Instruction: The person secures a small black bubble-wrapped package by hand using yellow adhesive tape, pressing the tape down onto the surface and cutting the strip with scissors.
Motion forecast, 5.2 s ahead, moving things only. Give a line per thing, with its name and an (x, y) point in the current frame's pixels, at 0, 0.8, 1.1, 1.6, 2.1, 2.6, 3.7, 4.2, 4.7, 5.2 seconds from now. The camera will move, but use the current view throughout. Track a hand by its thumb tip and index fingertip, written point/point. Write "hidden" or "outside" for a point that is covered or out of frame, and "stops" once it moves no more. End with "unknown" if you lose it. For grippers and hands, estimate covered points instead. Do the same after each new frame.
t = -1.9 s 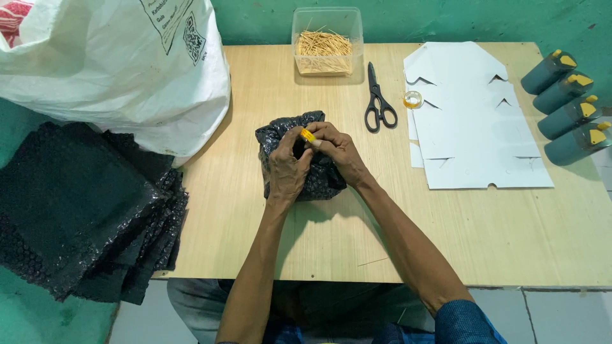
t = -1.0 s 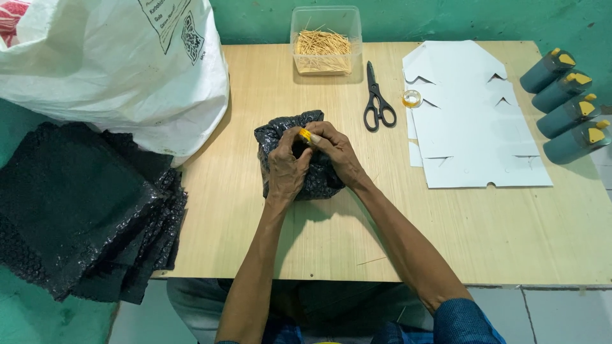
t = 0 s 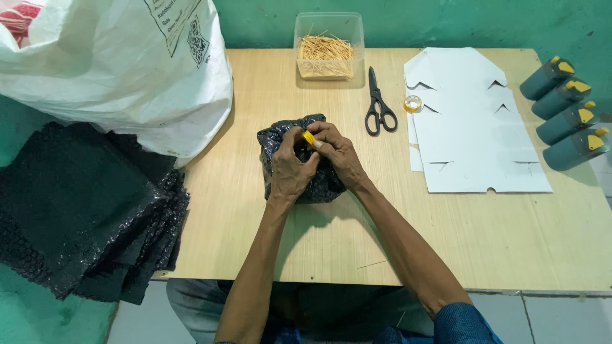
left hand: (319, 150)/(302, 126) (315, 149)/(306, 128) (315, 151)/(306, 127) (315, 152)/(308, 130) (315, 149)/(306, 130) (315, 147)/(304, 126) (306, 144)/(285, 128) (303, 150)/(290, 133) (305, 151)/(297, 134) (305, 154)/(293, 141)

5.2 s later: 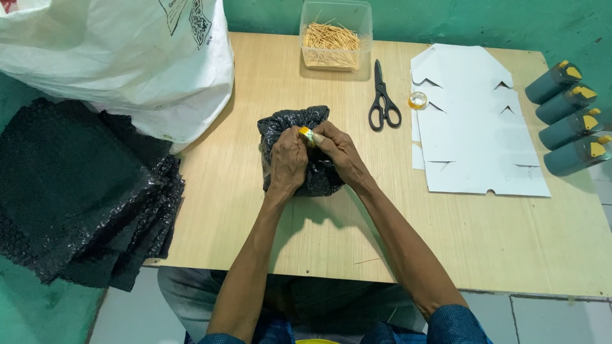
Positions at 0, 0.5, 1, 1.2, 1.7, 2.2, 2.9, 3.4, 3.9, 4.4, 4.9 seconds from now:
small yellow tape roll: (307, 135) (308, 137) (307, 136) (307, 137) (307, 135) (309, 137) (308, 138) (309, 135) (303, 135) (296, 133) (293, 132)
left hand: (307, 144)/(296, 130) (308, 140)/(295, 129) (309, 139)/(295, 130) (310, 138)/(295, 131) (306, 140)/(300, 132) (311, 136)/(302, 133) (315, 134)/(307, 139) (310, 146)/(302, 136) (307, 148)/(301, 133) (293, 127)/(293, 130) (293, 128)/(290, 141)
right hand: (317, 138)/(308, 140) (319, 136)/(311, 148) (317, 139)/(307, 141) (318, 141)/(309, 140) (315, 138)/(307, 140) (319, 146)/(310, 141) (315, 147)/(309, 141) (311, 143)/(306, 140) (301, 141)/(295, 136) (296, 138)/(291, 137) (300, 134)/(293, 136)

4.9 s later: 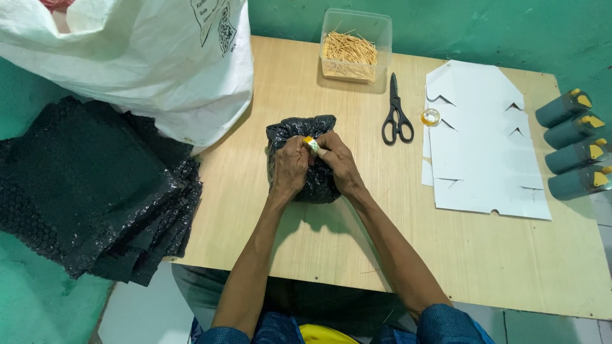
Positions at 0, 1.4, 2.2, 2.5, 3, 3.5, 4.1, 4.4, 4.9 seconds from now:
left hand: (310, 141)/(305, 152) (306, 145)/(307, 158) (310, 151)/(307, 164) (308, 152)/(310, 166) (308, 149)/(307, 165) stops

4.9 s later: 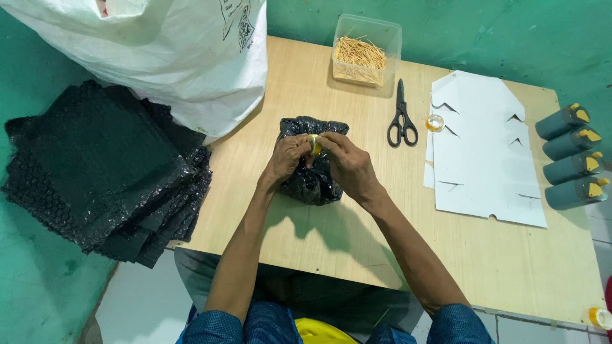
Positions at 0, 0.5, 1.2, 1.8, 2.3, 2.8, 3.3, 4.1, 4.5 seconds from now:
small yellow tape roll: (315, 144) (315, 144) (327, 139) (390, 154) (398, 163) stops
left hand: (318, 146)/(313, 162) (316, 147)/(314, 162) (322, 140)/(319, 149) (315, 132)/(316, 150) (309, 129)/(311, 136) (321, 128)/(321, 131) (313, 159)/(320, 143) (316, 152)/(322, 144) (317, 151)/(312, 120)
right hand: (329, 148)/(318, 144) (329, 147)/(324, 146) (334, 140)/(334, 129) (399, 146)/(396, 144) (330, 192)/(329, 164) (322, 164)/(320, 159) (319, 160)/(335, 127) (322, 156)/(323, 143) (323, 155)/(322, 137)

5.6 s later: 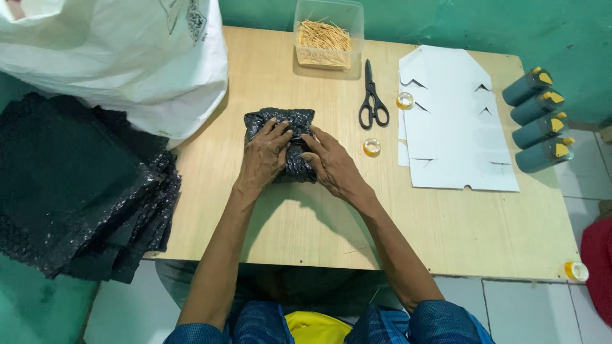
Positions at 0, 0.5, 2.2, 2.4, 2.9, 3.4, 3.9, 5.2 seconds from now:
small yellow tape roll: (576, 271) (576, 271) hidden (524, 222) (351, 150) (334, 139) (348, 136) (364, 144)
right hand: (304, 154)/(300, 134) (452, 179)/(488, 168) (551, 250)/(559, 241) (522, 223)/(531, 215) (343, 158)/(358, 133) (329, 149)/(338, 123) (364, 134)/(344, 122) (381, 148)/(358, 134)

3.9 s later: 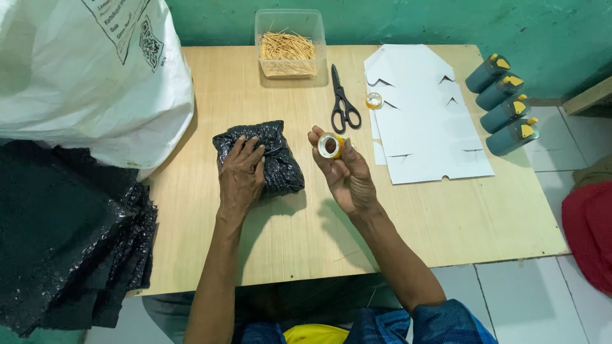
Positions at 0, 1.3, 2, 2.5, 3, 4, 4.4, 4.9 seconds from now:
small yellow tape roll: (331, 146) (350, 153) (335, 153) (335, 148) (319, 149) (285, 153) stops
left hand: (262, 155)/(265, 145) (261, 161)/(264, 151) (270, 156)/(266, 156) (279, 152)/(268, 165) (277, 146)/(271, 141) (282, 160)/(279, 149) stops
right hand: (346, 142)/(325, 132) (365, 153)/(340, 142) (344, 156)/(335, 139) (347, 151)/(328, 137) (330, 152)/(319, 135) (282, 162)/(293, 138) (286, 156)/(289, 143) (295, 150)/(294, 143)

